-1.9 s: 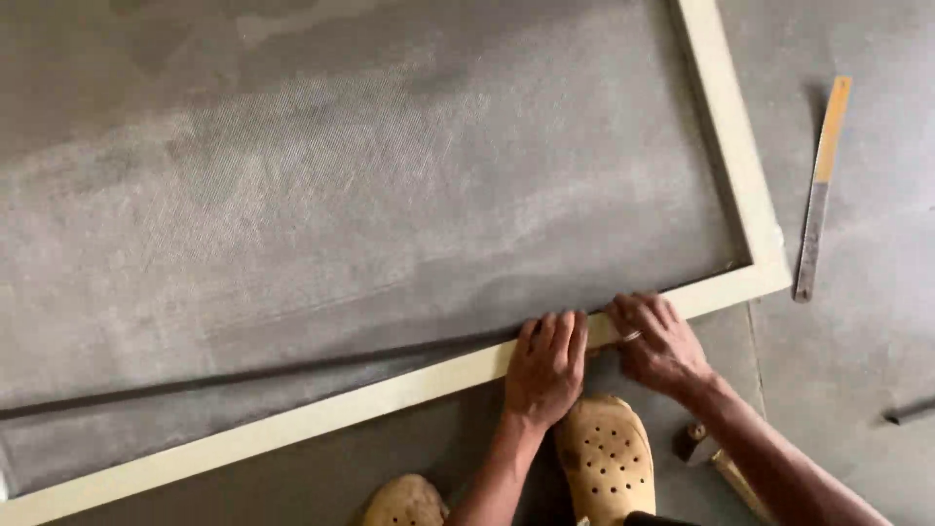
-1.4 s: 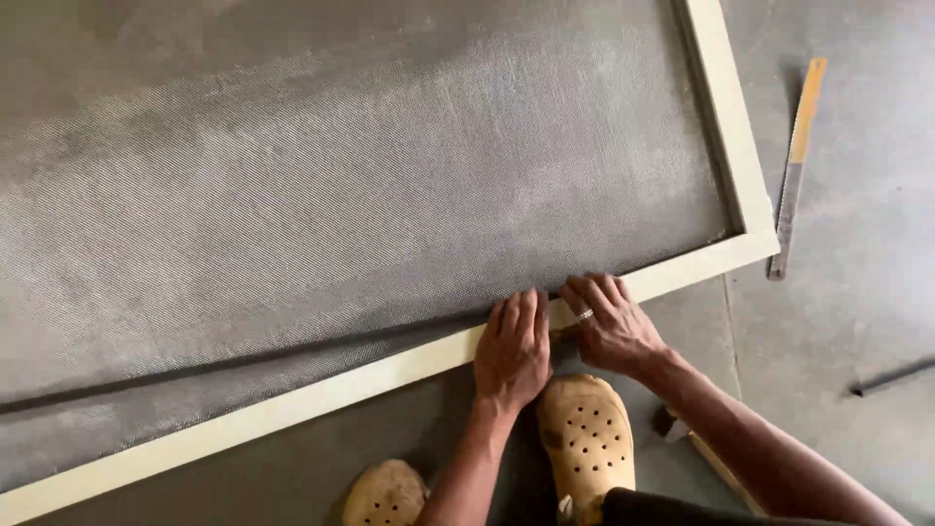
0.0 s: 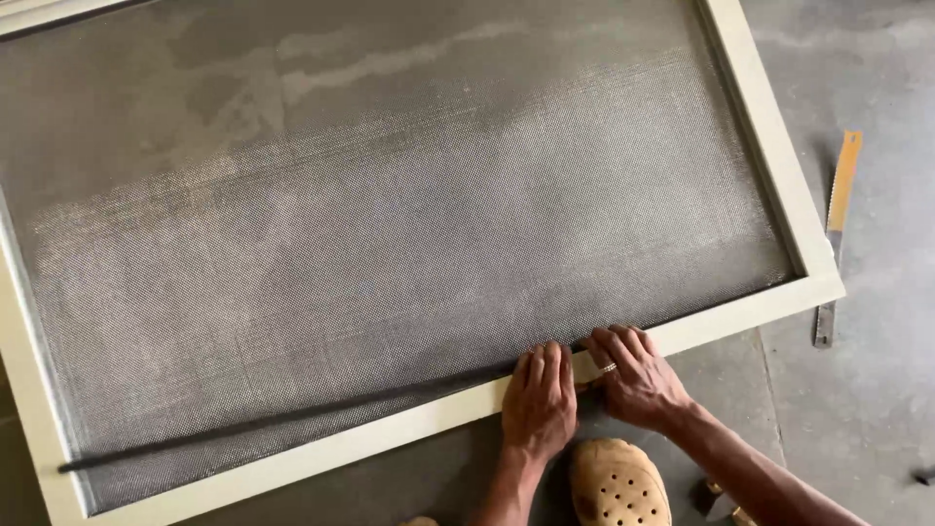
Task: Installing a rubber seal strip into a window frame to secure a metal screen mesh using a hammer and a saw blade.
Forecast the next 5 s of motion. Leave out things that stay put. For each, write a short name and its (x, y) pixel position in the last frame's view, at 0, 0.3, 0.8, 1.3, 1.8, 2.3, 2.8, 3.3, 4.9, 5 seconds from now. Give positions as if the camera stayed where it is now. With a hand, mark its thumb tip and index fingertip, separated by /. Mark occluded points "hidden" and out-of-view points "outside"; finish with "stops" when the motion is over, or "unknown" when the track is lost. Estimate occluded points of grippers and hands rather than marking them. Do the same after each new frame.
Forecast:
cream window frame with metal mesh: (397, 219) (394, 226) (400, 219) (405, 227) (420, 189) (368, 200) (373, 213) (354, 214) (239, 267) (282, 239)
black rubber seal strip: (438, 383) (441, 381) (443, 372) (441, 387) (460, 360) (376, 372) (400, 361) (425, 356) (329, 397) (369, 367)
orange and grey saw blade: (836, 237) (836, 237) (836, 237) (836, 237) (836, 237) (836, 237) (713, 157) (582, 319) stops
left hand: (566, 380)/(560, 342) (561, 381)/(557, 346) (529, 385)/(520, 346) (519, 392)/(515, 356) (441, 428)/(425, 362) (394, 432)/(362, 392) (395, 411)/(367, 383) (421, 409)/(390, 382) (210, 465)/(162, 459) (276, 448)/(220, 429)
right hand: (596, 381)/(586, 335) (597, 382)/(586, 343) (560, 386)/(552, 343) (561, 388)/(545, 348) (561, 376)/(561, 328) (777, 277)/(805, 279) (791, 276)/(816, 280) (723, 292)/(742, 278) unknown

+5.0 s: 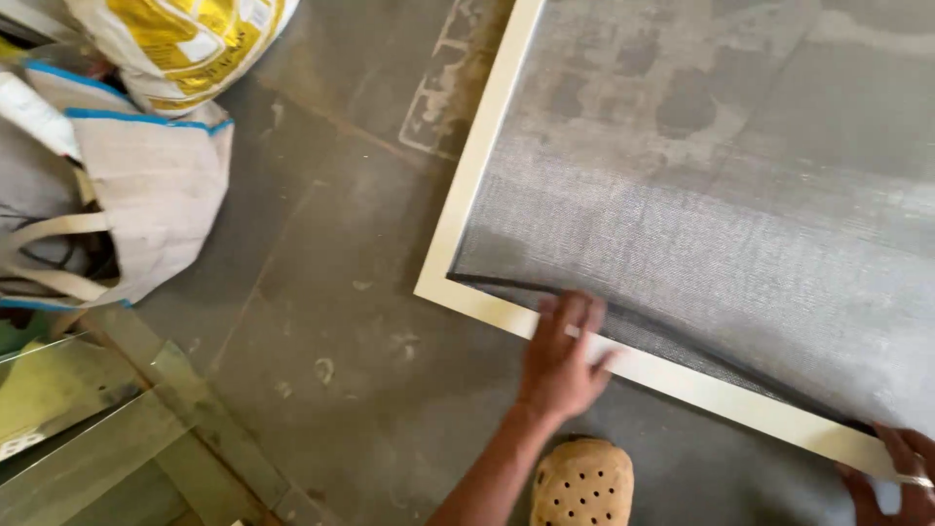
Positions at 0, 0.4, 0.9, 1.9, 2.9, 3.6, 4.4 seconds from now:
cream window frame with metal mesh: (730, 183) (751, 173) (785, 194) (859, 261) (884, 258) (884, 237) (865, 250)
black rubber seal strip: (694, 342) (692, 334) (726, 351) (771, 409) (869, 431) (854, 434) (796, 405)
left hand: (612, 341)/(588, 293) (450, 256)/(416, 256) (472, 260)/(428, 250) (874, 486)/(885, 435) (833, 462)/(856, 412) (816, 461)/(819, 417) (742, 420)/(767, 387)
right hand: (842, 463)/(875, 437) (835, 453)/(877, 419) (869, 483)/(919, 431) outside (871, 487)/(902, 434) (871, 496)/(883, 438) (810, 459)/(818, 406)

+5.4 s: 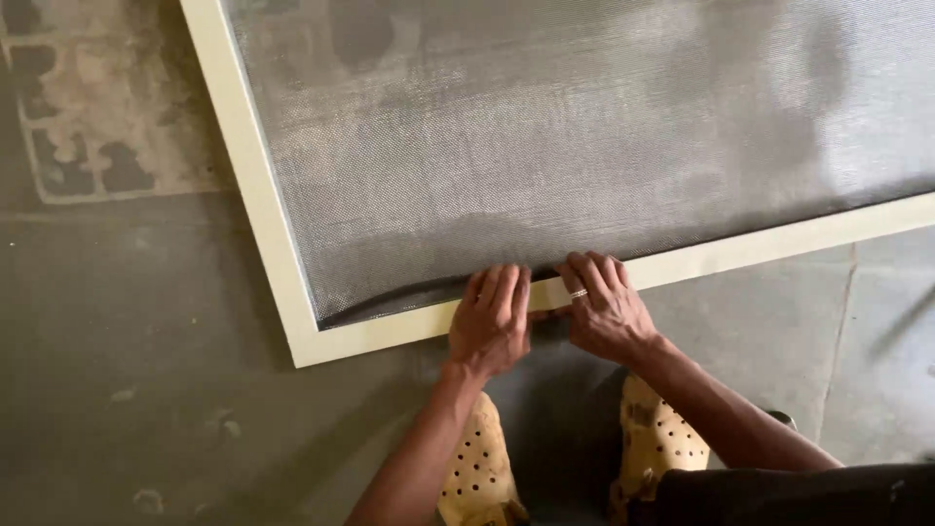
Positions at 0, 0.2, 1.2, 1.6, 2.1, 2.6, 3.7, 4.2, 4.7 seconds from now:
cream window frame with metal mesh: (577, 110) (563, 107) (575, 99) (574, 104) (576, 107) (608, 81) (799, 41) outside outside
black rubber seal strip: (548, 270) (550, 273) (544, 273) (527, 275) (514, 278) (502, 275) (768, 139) stops
wooden-handled hammer: (782, 421) (782, 421) (782, 421) (782, 421) (782, 421) (782, 421) (782, 421) (782, 421) (823, 393)
left hand: (525, 307)/(521, 268) (520, 308)/(518, 273) (525, 299)/(524, 264) (514, 309)/(495, 270) (482, 317)/(485, 276) (485, 323)/(475, 277) unknown
right hand: (567, 308)/(560, 264) (569, 303)/(557, 265) (565, 299)/(553, 260) (546, 314)/(548, 264) (531, 309)/(519, 268) (526, 316)/(518, 273) (635, 337)/(634, 331) (737, 327)/(765, 298) (786, 398)/(804, 396)

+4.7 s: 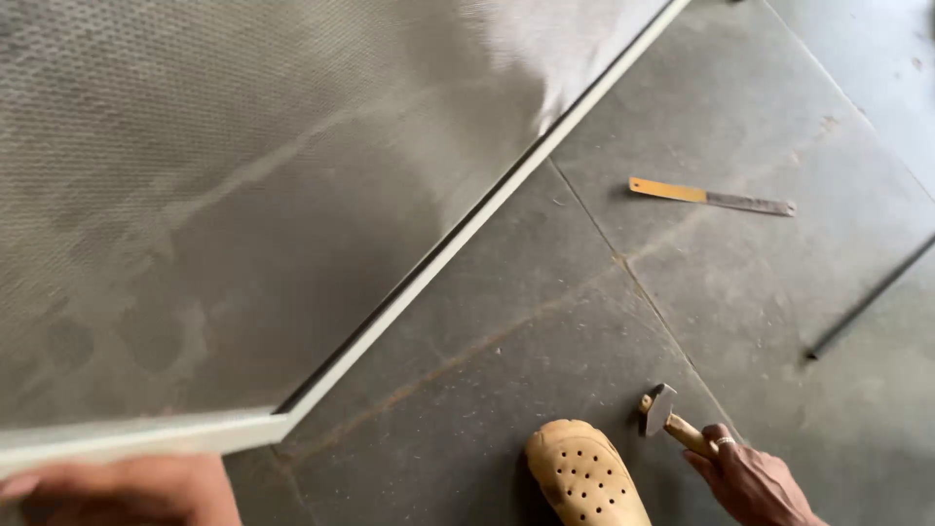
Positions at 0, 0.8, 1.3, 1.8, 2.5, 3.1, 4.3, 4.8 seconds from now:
cream window frame with metal mesh: (263, 161) (297, 333) (219, 448) (220, 441) (295, 379) (321, 379) (319, 384) (342, 367)
wooden-handled hammer: (694, 438) (534, 500) (458, 483) (422, 461) (410, 448) (381, 483) (376, 498) (421, 466)
left hand: (82, 512)/(132, 513) outside outside outside outside (19, 431)/(49, 483) (49, 403)/(86, 456) (42, 400)/(83, 457)
right hand: (692, 456)/(708, 440) outside/(539, 500) (493, 501)/(500, 435) (479, 474)/(459, 418) (475, 468)/(450, 413) (447, 507)/(423, 454) (440, 514)/(411, 454) (480, 478)/(455, 414)

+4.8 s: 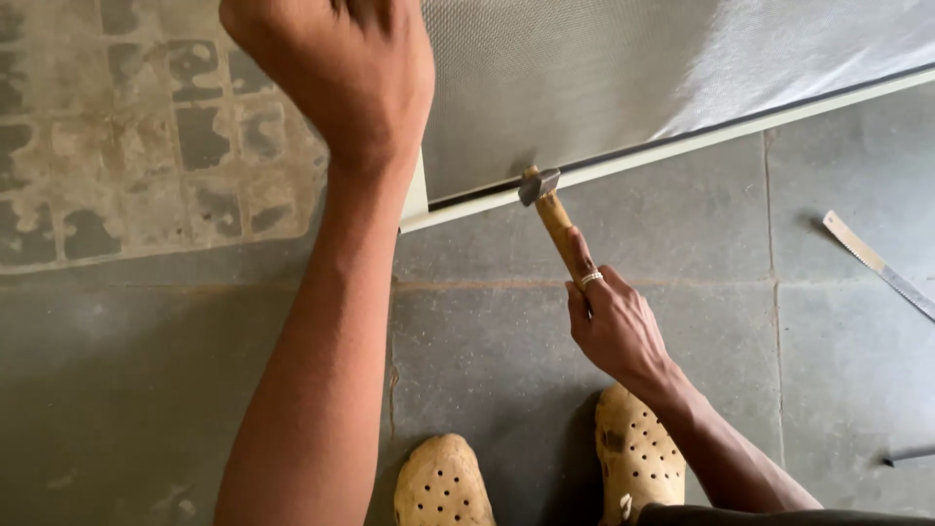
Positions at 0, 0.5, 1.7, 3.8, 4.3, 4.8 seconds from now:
cream window frame with metal mesh: (636, 66) (624, 70) (545, 71) outside outside outside
wooden-handled hammer: (562, 237) (609, 224) (641, 204) outside outside (929, 367)
left hand: outside/(346, 23) outside/(348, 22) outside/(250, 66) unknown
right hand: (574, 283)/(589, 218) (604, 276)/(624, 215) (643, 254)/(666, 199) (807, 185)/(768, 196) (682, 209)/(653, 230) (869, 385)/(872, 411)

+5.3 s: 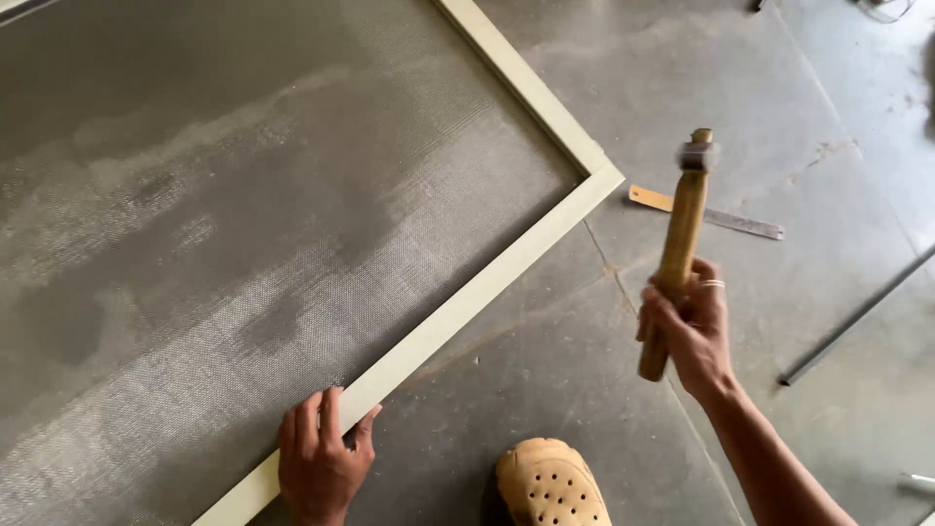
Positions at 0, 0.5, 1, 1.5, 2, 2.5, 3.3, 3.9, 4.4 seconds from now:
cream window frame with metal mesh: (241, 197) (224, 211) (238, 218) (193, 272) (179, 306) (199, 253) (166, 333) (121, 386) (74, 450)
wooden-handled hammer: (678, 251) (633, 274) (620, 216) (498, 318) (396, 407) (463, 415) outside outside outside
left hand: (373, 408)/(333, 387) (375, 407)/(333, 392) (374, 402)/(333, 386) (371, 406)/(332, 387) (370, 407)/(332, 391) (419, 315)/(399, 309) outside outside outside
right hand: (671, 280)/(659, 269) (643, 275)/(619, 269) (626, 246)/(640, 208) (541, 340)/(547, 314) (474, 405)/(467, 360) (521, 426)/(527, 370) outside/(289, 513) outside outside

